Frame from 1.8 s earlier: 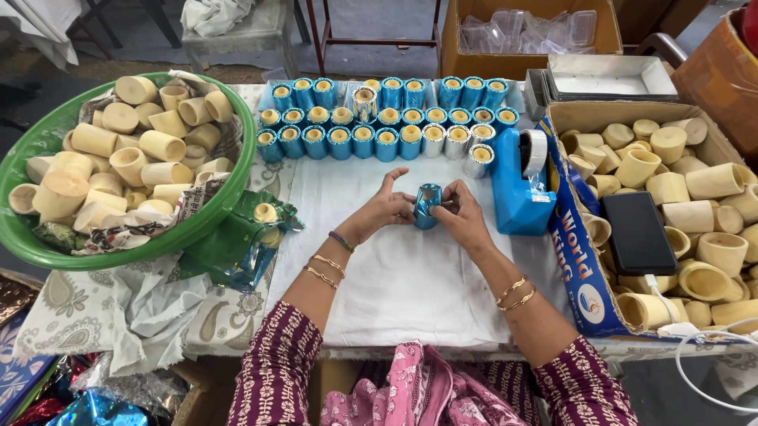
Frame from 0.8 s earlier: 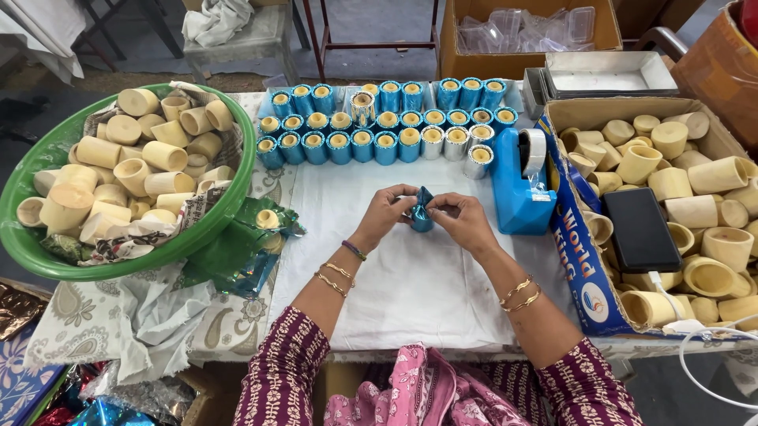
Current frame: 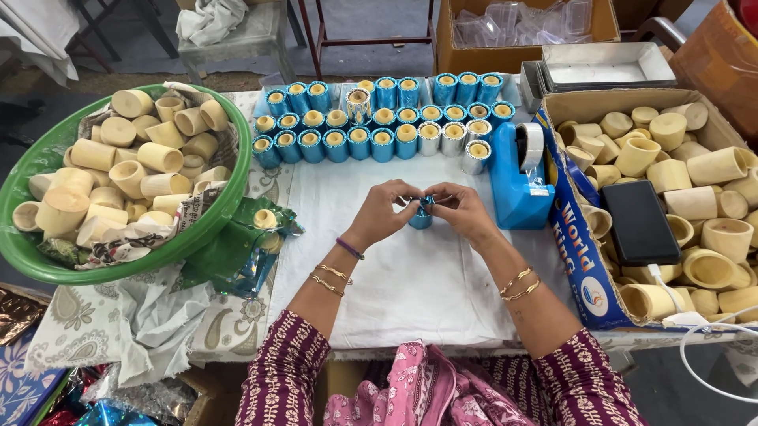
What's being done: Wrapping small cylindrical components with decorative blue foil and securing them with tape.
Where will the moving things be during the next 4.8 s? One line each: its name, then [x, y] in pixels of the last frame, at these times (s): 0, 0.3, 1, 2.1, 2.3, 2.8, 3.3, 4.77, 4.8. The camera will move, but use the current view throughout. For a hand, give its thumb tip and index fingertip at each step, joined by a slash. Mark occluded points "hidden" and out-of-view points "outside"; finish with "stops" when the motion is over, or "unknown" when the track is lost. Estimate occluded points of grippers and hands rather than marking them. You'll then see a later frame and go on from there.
piece of clear tape: hidden hidden hidden [536, 181] [533, 185] [437, 211] [427, 196] hidden hidden
left hand: [418, 203]/[423, 198] [419, 207]/[423, 200] [410, 218]/[415, 219] [409, 215]/[414, 217] [408, 215]/[412, 218] [415, 219]/[415, 216] [406, 219]/[413, 214] [409, 223]/[413, 221] [409, 222]/[413, 220]
right hand: [425, 209]/[423, 197] [427, 211]/[424, 203] [460, 193]/[460, 188] [542, 207]/[554, 183] [524, 221]/[533, 205] [447, 206]/[448, 204] [431, 200]/[429, 193] [418, 193]/[429, 200] [418, 193]/[428, 201]

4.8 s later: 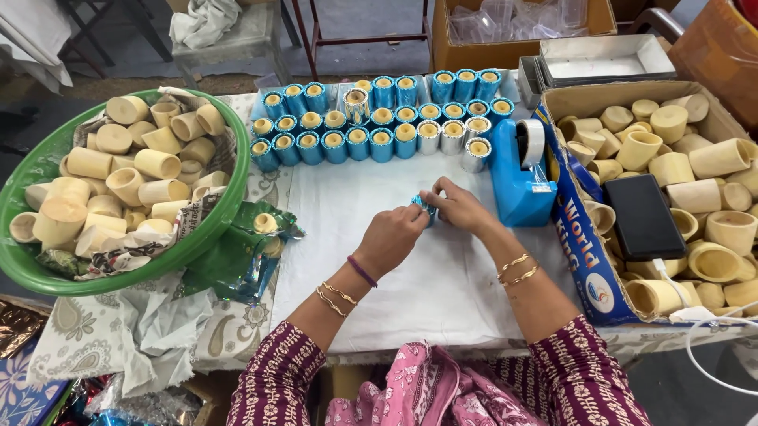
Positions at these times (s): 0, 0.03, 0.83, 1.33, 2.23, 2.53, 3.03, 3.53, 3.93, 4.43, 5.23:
blue foil-wrapped cylinder: [424, 208] [424, 208] [422, 191] [427, 192] [425, 199] [426, 198] [429, 199] [426, 198] [436, 201] [424, 201] [438, 181]
small round wooden cap: [265, 224] [265, 224] [265, 224] [265, 224] [285, 199] [292, 191] [338, 192] [387, 193] [437, 195] [424, 196] [438, 177]
left hand: [415, 225]/[419, 222] [415, 224]/[418, 222] [403, 206]/[405, 193] [401, 211]/[401, 179] [277, 217]/[273, 221] [296, 198]/[287, 193] [393, 206]/[391, 195] [382, 200]/[383, 189] [426, 213]/[431, 184] [423, 194]/[417, 164] [417, 172]/[402, 157]
right hand: [423, 194]/[434, 201] [423, 194]/[433, 202] [430, 210]/[431, 184] [429, 209]/[433, 178] [428, 213]/[428, 184] [429, 214]/[429, 184] [430, 215]/[430, 186] [427, 214]/[427, 186] [430, 214]/[430, 184] [426, 214]/[428, 184] [426, 192]/[437, 165]

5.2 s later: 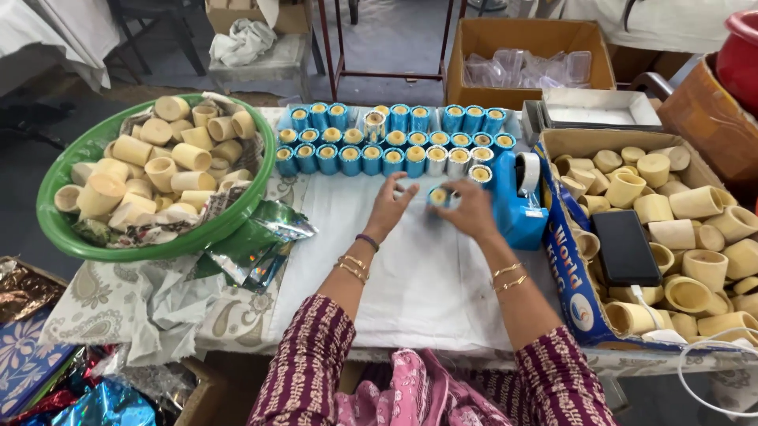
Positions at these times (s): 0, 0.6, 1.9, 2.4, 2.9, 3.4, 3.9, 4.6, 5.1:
blue foil-wrapped cylinder: [438, 200] [455, 180] stops
small round wooden cap: [438, 196] [457, 175] stops
white wiping cloth: [173, 308] [173, 308] [385, 237] [372, 229] [420, 186] [436, 224] [422, 190] [433, 189] [424, 193]
left hand: [420, 192]/[407, 177] [424, 205]/[415, 187] [290, 150]/[273, 135] [233, 128]/[214, 118] [418, 189]/[413, 182] [435, 213]/[428, 179] [406, 184]/[410, 181] [423, 198]/[423, 185] [408, 184]/[410, 193]
right hand: [426, 210]/[439, 187] [446, 189]/[469, 170] [384, 245]/[367, 222] [389, 235]/[378, 207] [413, 186]/[415, 173] [437, 179]/[420, 188] [411, 196]/[414, 185] [426, 185]/[427, 197] [419, 187]/[412, 200]

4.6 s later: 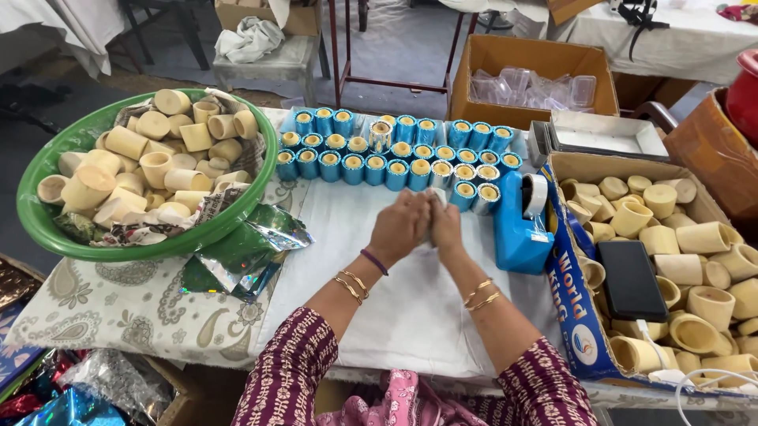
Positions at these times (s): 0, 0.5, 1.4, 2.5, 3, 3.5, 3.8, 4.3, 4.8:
white wiping cloth: [437, 199] [428, 202] [440, 181] [437, 193] [430, 190] [409, 201] [433, 204] [451, 201] [439, 195]
bare wooden cup: hidden hidden [431, 198] [436, 218] [415, 201] hidden hidden hidden [420, 194]
left hand: [429, 208]/[429, 195] [415, 193]/[415, 202] [437, 215]/[429, 209] [457, 233]/[443, 197] [427, 199]/[407, 181] [391, 186]/[401, 203] [423, 204]/[423, 204] [435, 211]/[438, 196] [411, 194]/[416, 178]
right hand: [430, 195]/[431, 207] [424, 197]/[416, 209] [449, 189]/[443, 184] [447, 188]/[454, 185] [427, 201]/[432, 187] [396, 222]/[393, 208] [430, 200]/[428, 196] [447, 187]/[448, 189] [453, 188]/[452, 180]

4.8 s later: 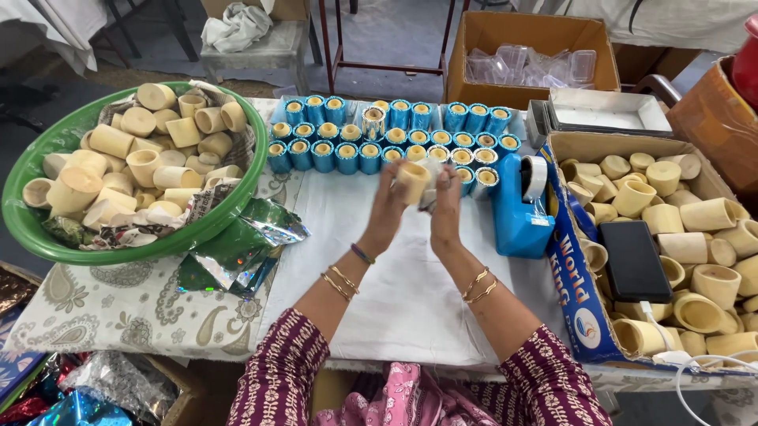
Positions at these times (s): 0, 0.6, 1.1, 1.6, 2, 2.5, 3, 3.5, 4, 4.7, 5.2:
white wiping cloth: [434, 181] [424, 218] [431, 175] [412, 178] [410, 180] [436, 182] [361, 127] [216, 150] stops
bare wooden cup: [412, 182] [408, 182] [426, 195] [416, 202] [417, 209] [418, 217] [419, 226] [417, 221] [419, 222] [454, 176] [411, 221]
stack of holographic foil sheets: [243, 245] [243, 245] [243, 245] [243, 245] [243, 245] [243, 245] [243, 245] [243, 245] [233, 246] [405, 236] [395, 242]
left hand: [403, 182]/[408, 165] [420, 194]/[410, 184] [431, 201]/[431, 205] [416, 196]/[412, 190] [424, 200]/[419, 200] [440, 212]/[430, 205] [357, 166]/[364, 148] [301, 201]/[280, 195] [271, 205]/[264, 204] [399, 237]/[417, 221] [364, 217]/[360, 209]
right hand: [447, 174]/[446, 165] [424, 188]/[413, 197] [441, 177]/[439, 172] [421, 193]/[404, 194] [424, 180]/[417, 188] [441, 180]/[442, 193] [409, 192]/[419, 166] [423, 246]/[415, 204] [425, 243]/[419, 212] [447, 194]/[460, 175] [418, 241]/[421, 210]

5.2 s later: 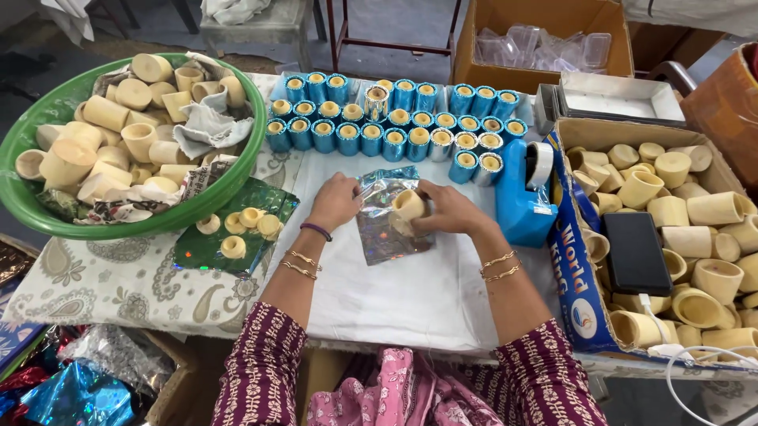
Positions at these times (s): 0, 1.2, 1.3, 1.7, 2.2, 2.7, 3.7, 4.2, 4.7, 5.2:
bare wooden cup: [407, 207] [434, 195] [428, 204] [431, 201] [426, 197] [421, 197] [433, 197] [432, 198] [432, 199] [425, 199]
blue and silver foil sheet: [388, 181] [417, 217] [425, 222] [425, 208] [417, 190] [418, 195] [430, 194] [427, 195] stops
stack of holographic foil sheets: [391, 227] [264, 227] stops
piece of clear tape: hidden hidden hidden hidden hidden hidden hidden [545, 180] [539, 201] [429, 198]
left hand: [361, 201]/[357, 193] [400, 265]/[404, 216] [406, 260]/[407, 217] [433, 233]/[434, 193] [426, 232]/[431, 188] [424, 199]/[423, 195] stops
right hand: [414, 227]/[418, 195] [438, 218]/[443, 186] [434, 220]/[439, 189] [440, 221]/[434, 184] [444, 219]/[438, 214] [431, 212]/[429, 192] [539, 189]/[552, 196] [556, 180]/[556, 180] [532, 226]/[552, 208] [435, 208]/[434, 202]

